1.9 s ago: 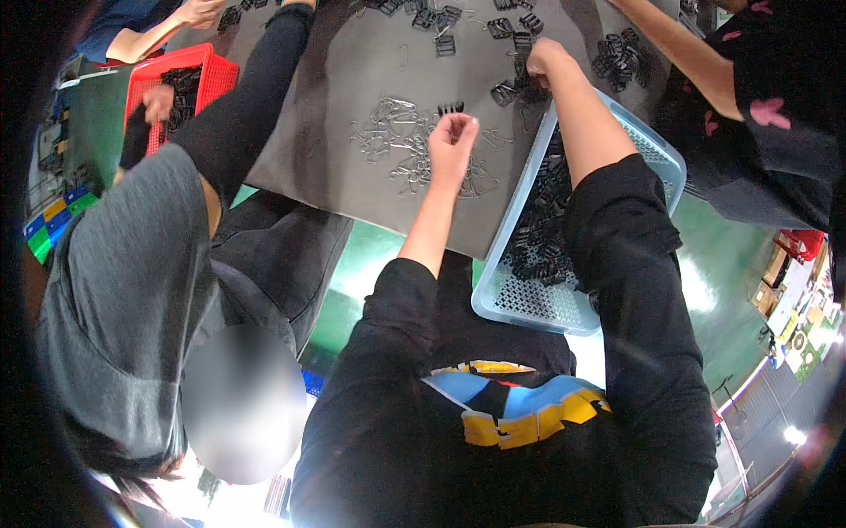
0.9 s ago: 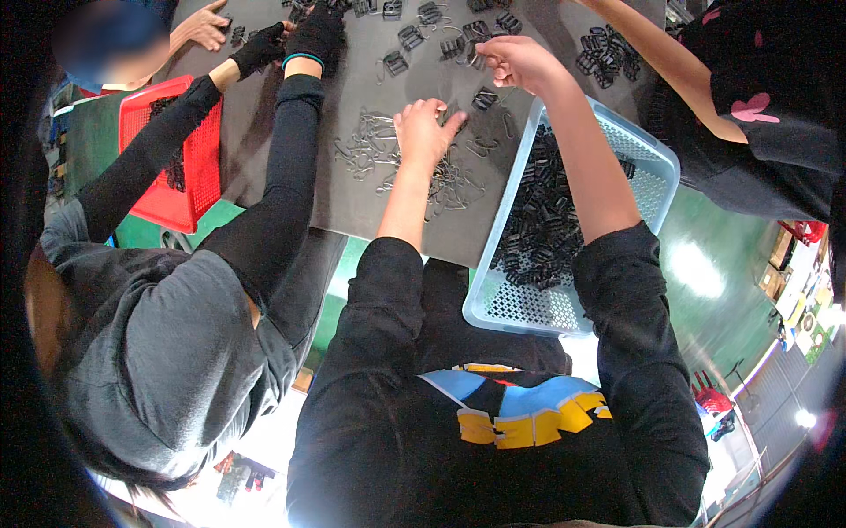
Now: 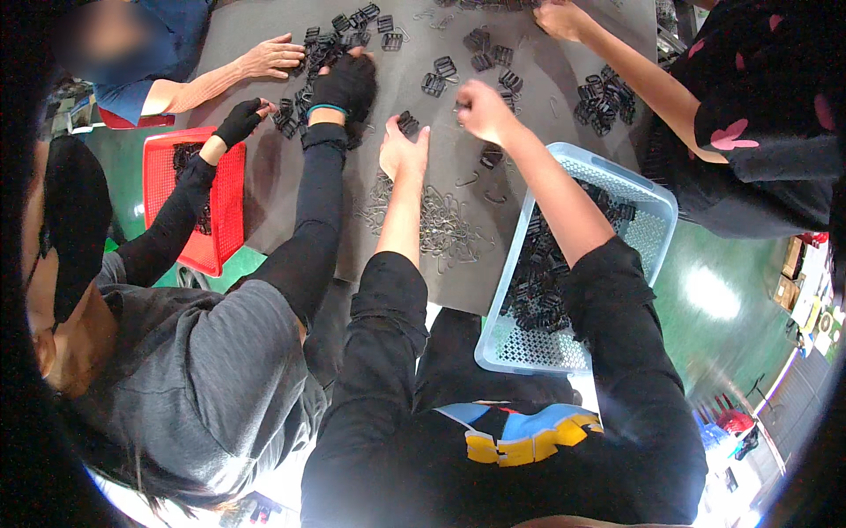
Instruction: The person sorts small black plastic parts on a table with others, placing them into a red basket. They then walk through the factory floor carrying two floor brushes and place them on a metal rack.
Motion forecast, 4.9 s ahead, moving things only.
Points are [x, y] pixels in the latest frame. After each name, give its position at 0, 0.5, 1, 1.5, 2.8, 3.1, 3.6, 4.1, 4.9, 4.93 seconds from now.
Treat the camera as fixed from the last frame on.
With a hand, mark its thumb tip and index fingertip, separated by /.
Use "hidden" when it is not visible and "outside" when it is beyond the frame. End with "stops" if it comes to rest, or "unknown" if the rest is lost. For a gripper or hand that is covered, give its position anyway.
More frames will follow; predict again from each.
small handful of black plastic clips: [408, 125] [414, 159] [429, 94] [428, 136] [428, 137] [430, 137] [429, 138] [466, 84] [451, 134] [453, 130]
handful of black plastic clips: hidden hidden hidden hidden [520, 44] [500, 58] [526, 84] [532, 109] [505, 103] [501, 98]
left hand: [423, 128]/[394, 119] [421, 158]/[422, 148] [439, 98]/[421, 89] [439, 132]/[431, 139] [440, 135]/[436, 136] [443, 137]/[437, 138] [441, 135]/[437, 136] [475, 85]/[457, 80] [466, 133]/[461, 118] [468, 130]/[460, 117]
right hand: [462, 108]/[462, 101] [477, 142]/[494, 122] [480, 132]/[489, 109] [465, 95]/[471, 96] [513, 48]/[520, 30] [498, 51]/[492, 44] [511, 66]/[505, 54] [515, 93]/[501, 91] [490, 106]/[502, 106] [492, 97]/[502, 100]

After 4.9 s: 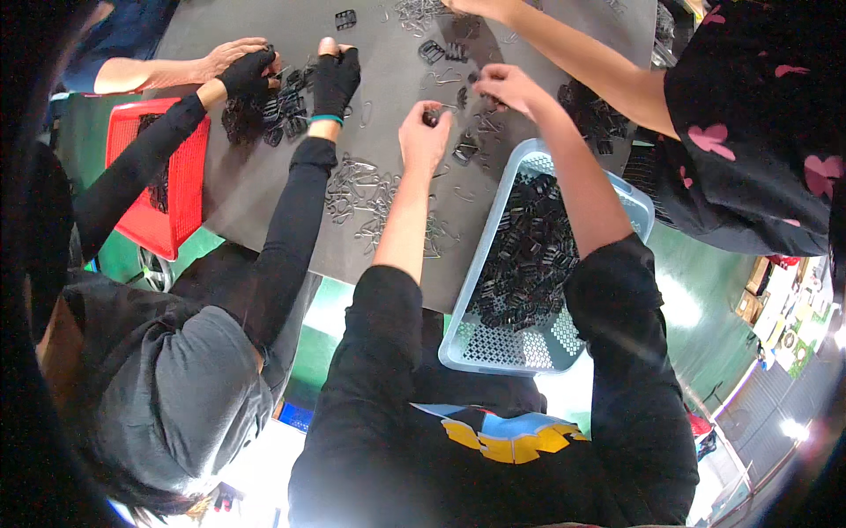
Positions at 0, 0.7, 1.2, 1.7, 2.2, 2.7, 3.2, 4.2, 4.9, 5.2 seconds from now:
pile of metal wire hooks: [377, 202] [377, 202] [377, 202] [377, 202] [377, 202] [377, 202] [377, 202] [377, 202] [428, 125] [430, 116]
small handful of black plastic clips: [431, 117] [462, 150] [453, 184] [493, 272] hidden hidden hidden hidden hidden hidden
handful of black plastic clips: [486, 90] [503, 100] [506, 108] [476, 90] [522, 141] hidden hidden hidden hidden hidden
left hand: [447, 119]/[439, 105] [469, 155]/[454, 146] [461, 187]/[457, 189] [502, 285]/[508, 271] [454, 252]/[470, 238] [474, 172]/[432, 115] [477, 176]/[432, 119] [413, 248]/[374, 212] [421, 137]/[378, 106] [388, 176]/[359, 152]
right hand: [476, 87]/[486, 92] [481, 94]/[501, 105] [486, 92]/[491, 108] [476, 106]/[486, 94] [509, 154]/[529, 147] [458, 125]/[472, 94] [430, 55]/[438, 37] [410, 280]/[437, 235] [415, 193]/[477, 176] [410, 174]/[479, 158]

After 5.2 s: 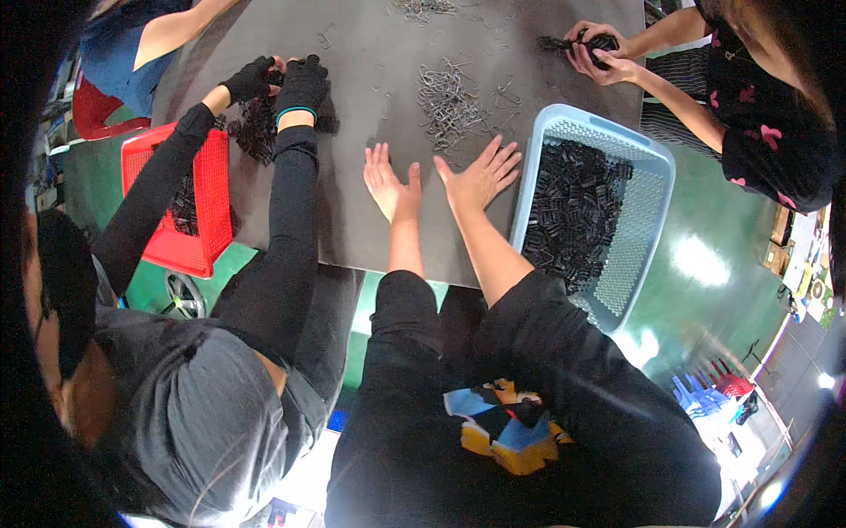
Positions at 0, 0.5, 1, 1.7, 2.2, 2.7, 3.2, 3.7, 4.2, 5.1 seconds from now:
red plastic basket: [178, 198] [178, 198] [178, 198] [178, 198] [178, 198] [178, 198] [178, 198] [178, 198] [178, 198] [219, 159]
pile of metal wire hooks: [449, 100] [438, 9] [456, 10] [456, 10] [456, 10] [456, 10] hidden hidden hidden hidden
left hand: [417, 164]/[385, 144] [422, 161]/[395, 149] [408, 166]/[394, 156] [409, 169]/[394, 158] [409, 167]/[391, 153] [459, 292]/[448, 276] [459, 383]/[455, 378] [383, 411]/[384, 408] [309, 387]/[309, 382] [169, 192]/[174, 175]
right hand: [438, 160]/[503, 135] [420, 30]/[478, 4] [377, 85]/[375, 57] [365, 28]/[363, 8] [450, 187]/[452, 151] [625, 301]/[630, 285] [552, 327]/[554, 322] [373, 441]/[374, 436] [271, 418]/[273, 409] [282, 203]/[312, 204]

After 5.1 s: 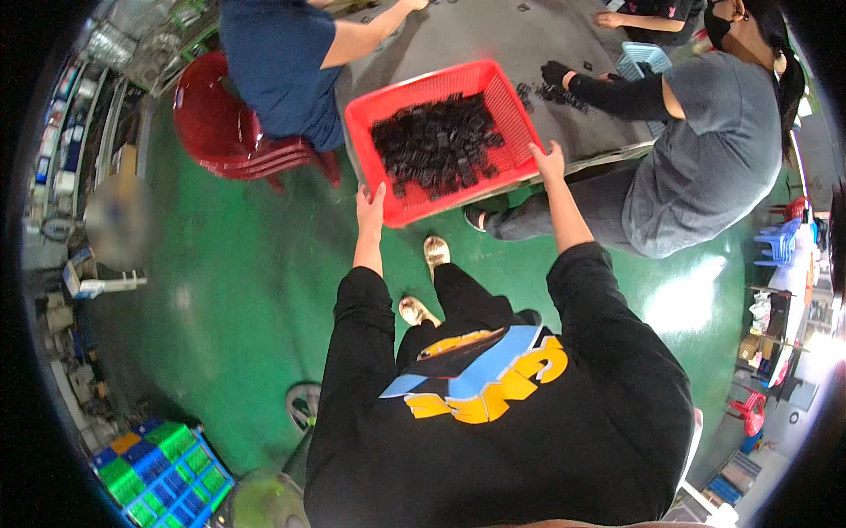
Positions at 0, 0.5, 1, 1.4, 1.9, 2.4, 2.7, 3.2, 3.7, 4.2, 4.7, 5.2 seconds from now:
red plastic basket: [443, 140] [430, 148] [476, 162] [485, 168] [444, 193] [464, 222] [466, 202] [460, 200] [455, 199] [446, 192] stops
left hand: [383, 187]/[368, 183] [363, 191]/[364, 173] [408, 151]/[420, 143] [436, 146]/[447, 144] [412, 182]/[422, 174] [422, 235]/[425, 223] [429, 232]/[432, 223] [427, 229]/[429, 220] [430, 228]/[423, 211] [433, 226]/[430, 211] [438, 225]/[438, 212] [438, 224]/[437, 214]
right hand: [529, 146]/[544, 145] [521, 174]/[520, 165] [511, 228]/[522, 219] [497, 233]/[518, 232] [497, 257]/[521, 243] [552, 226]/[557, 212] [546, 199]/[550, 183] [524, 185]/[528, 169] [432, 164]/[442, 148] [403, 163]/[422, 155] [388, 169]/[410, 148] [377, 175]/[396, 156]

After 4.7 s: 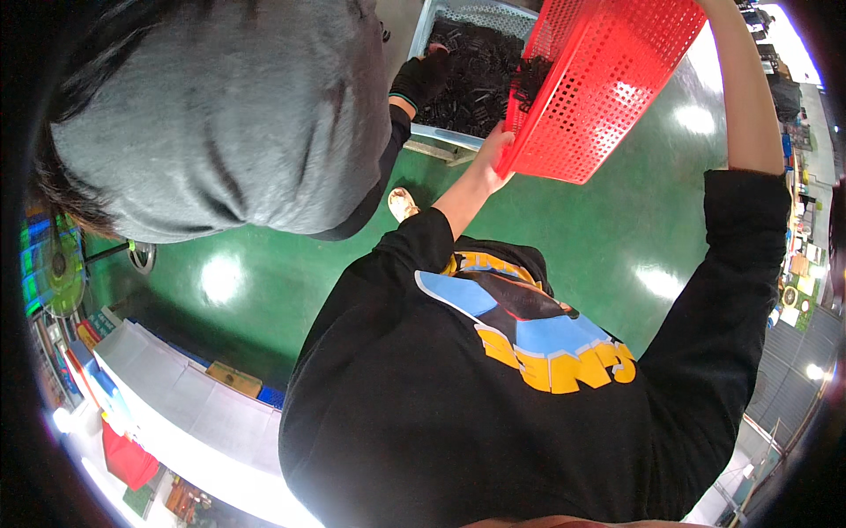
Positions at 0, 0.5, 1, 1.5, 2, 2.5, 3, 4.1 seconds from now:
red plastic basket: [601, 82] [599, 86] [600, 90] [597, 86] [588, 82] [573, 90] [593, 184] [219, 230]
left hand: [519, 140]/[524, 118] [515, 140]/[517, 122] [516, 150]/[514, 124] [523, 132]/[508, 107] [532, 130]/[529, 115] [524, 134]/[519, 117] [481, 175]/[472, 146] [187, 260]/[193, 259]
right hand: outside outside outside outside [572, 7]/outside [555, 44]/outside [708, 289]/[691, 263] [293, 218]/[299, 212]

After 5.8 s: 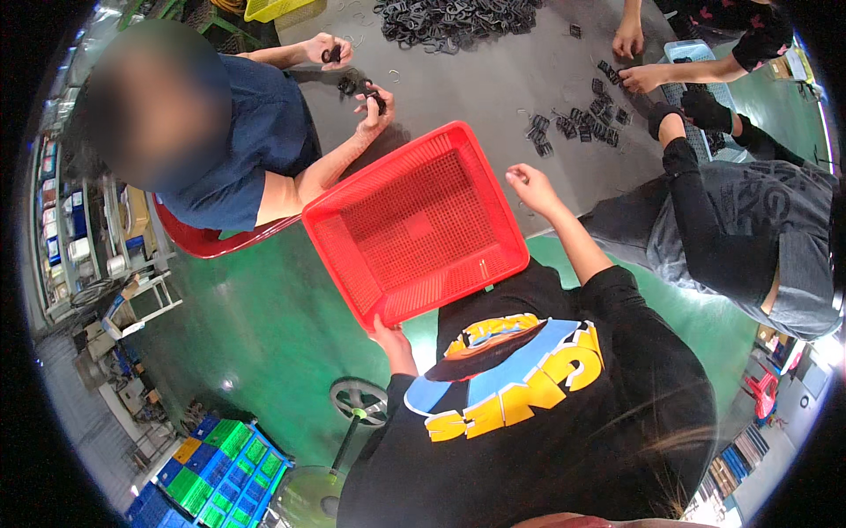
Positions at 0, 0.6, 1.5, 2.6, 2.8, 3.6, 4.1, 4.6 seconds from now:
heap of black plastic buckles: [456, 18] [449, 9] [451, 51] [406, 47] stops
left hand: [376, 317]/[369, 316] [409, 364]/[412, 363] [403, 285]/[390, 277] [658, 373]/[658, 365] [644, 332]/[638, 320] [773, 140]/[773, 141] [726, 59]/[725, 58] outside
right hand: [510, 178]/[513, 174] [478, 27]/[501, 11] [480, 101]/[486, 108] [644, 355]/[644, 348] [652, 355]/[649, 358] unknown

